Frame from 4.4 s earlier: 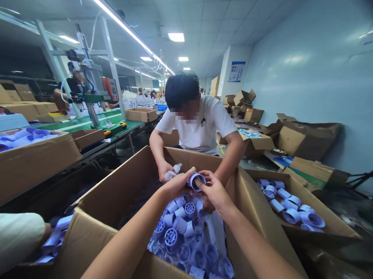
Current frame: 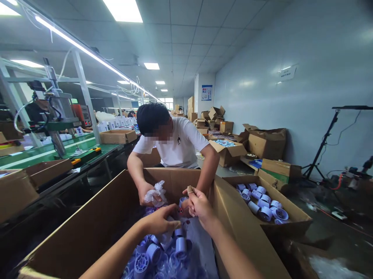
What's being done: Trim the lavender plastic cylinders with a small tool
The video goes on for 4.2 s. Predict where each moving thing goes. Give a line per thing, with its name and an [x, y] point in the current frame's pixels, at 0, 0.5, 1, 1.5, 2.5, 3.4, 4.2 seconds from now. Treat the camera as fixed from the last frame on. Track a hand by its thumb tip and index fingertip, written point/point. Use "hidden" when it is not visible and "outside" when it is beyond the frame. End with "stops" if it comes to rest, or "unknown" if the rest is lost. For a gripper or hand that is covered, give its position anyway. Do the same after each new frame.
small tape-wrapped trimming tool: [189, 191] [196, 188] [178, 208] [188, 194] [181, 215] [180, 215] hidden
lavender plastic cylinder: [167, 232] [173, 225] [172, 227] [173, 212] [169, 201] [177, 214] [178, 229]
left hand: [177, 224]/[181, 218] [186, 214]/[183, 218] [176, 204]/[183, 216] [182, 217]/[181, 208] [175, 210]/[169, 193] [180, 225]/[184, 208] [174, 245]/[183, 225]
right hand: [188, 186]/[184, 194] [195, 184]/[192, 182] [171, 208]/[175, 207] [189, 191]/[186, 190] [178, 220]/[178, 215] [182, 213]/[174, 213] [185, 221]/[167, 212]

